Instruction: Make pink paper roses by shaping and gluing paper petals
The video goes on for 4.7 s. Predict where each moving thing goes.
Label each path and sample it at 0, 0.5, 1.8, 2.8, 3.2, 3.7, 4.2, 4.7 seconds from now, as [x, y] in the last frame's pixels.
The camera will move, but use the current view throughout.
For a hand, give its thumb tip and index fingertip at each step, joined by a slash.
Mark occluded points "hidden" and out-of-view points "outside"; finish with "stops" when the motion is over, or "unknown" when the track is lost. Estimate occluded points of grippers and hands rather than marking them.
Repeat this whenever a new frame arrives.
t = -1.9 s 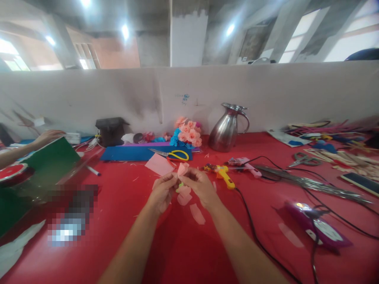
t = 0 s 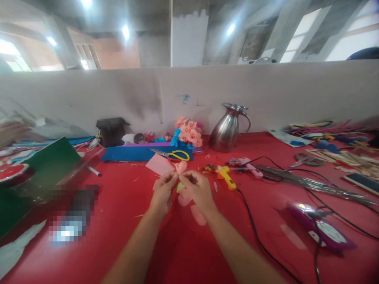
pink paper rose: [181, 167] [181, 168] [183, 171] [187, 179] [186, 179] [181, 174] [179, 171] [177, 174]
left hand: [180, 176]/[178, 178] [179, 175]/[177, 180] [180, 175]/[180, 182] [182, 180]/[183, 185] [180, 179]/[177, 187] [177, 175]/[182, 175] [180, 178]/[181, 175] [178, 177]/[178, 172]
right hand: [181, 176]/[181, 179] [180, 175]/[181, 175] [189, 171]/[187, 177] [188, 174]/[187, 174] [187, 176]/[184, 175] [188, 172]/[185, 175] [192, 170]/[191, 175] [185, 180]/[186, 175]

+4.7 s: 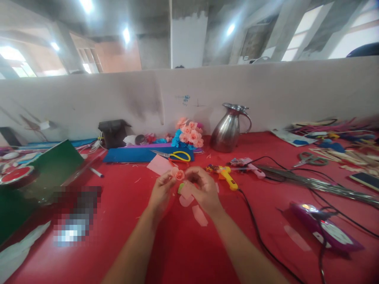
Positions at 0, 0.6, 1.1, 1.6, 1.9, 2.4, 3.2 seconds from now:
pink paper rose: [178, 174] [178, 173] [177, 172] [177, 172] [177, 172] [173, 168] [180, 171]
right hand: [185, 181]/[186, 176] [185, 180]/[186, 181] [184, 181]/[184, 180] [182, 181]/[180, 182] [182, 183]/[178, 183] [186, 175]/[183, 174] [183, 175]/[183, 176]

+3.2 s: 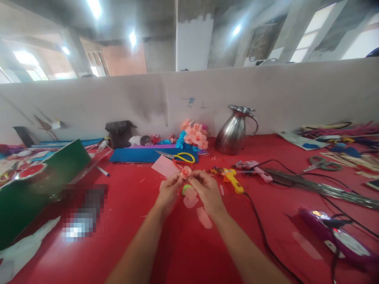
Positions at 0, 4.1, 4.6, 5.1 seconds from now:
pink paper rose: [185, 172] [163, 180] [165, 172] [166, 172]
left hand: [184, 177]/[188, 176] [159, 186]/[164, 193] [163, 179]/[166, 183] [164, 181]/[166, 183]
right hand: [188, 177]/[188, 178] [195, 194]/[195, 191] [185, 192]/[189, 193] unknown

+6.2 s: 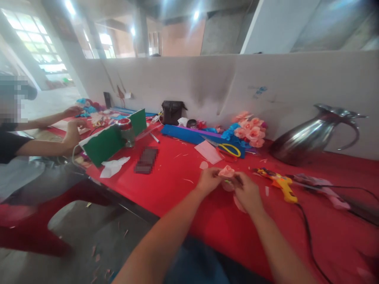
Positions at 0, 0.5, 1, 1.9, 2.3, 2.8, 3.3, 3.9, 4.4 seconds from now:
pink paper rose: [227, 172] [227, 174] [226, 173] [226, 174] [223, 175] [223, 174] [221, 172] [217, 170] [219, 173]

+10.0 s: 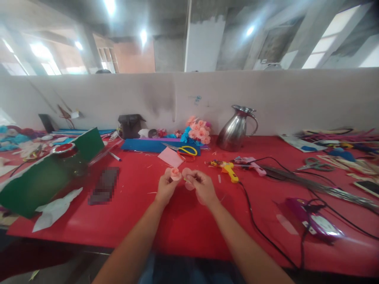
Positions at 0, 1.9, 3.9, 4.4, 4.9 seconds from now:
pink paper rose: [175, 174] [169, 170] stops
pink paper petal: [187, 174] [173, 179] stops
yellow hot glue gun: [229, 170] hidden [188, 179] [191, 177] [217, 170]
left hand: [182, 176]/[181, 176] [170, 181]/[170, 181] [171, 182]/[170, 182] [173, 184]/[171, 182] [173, 177]/[170, 179]

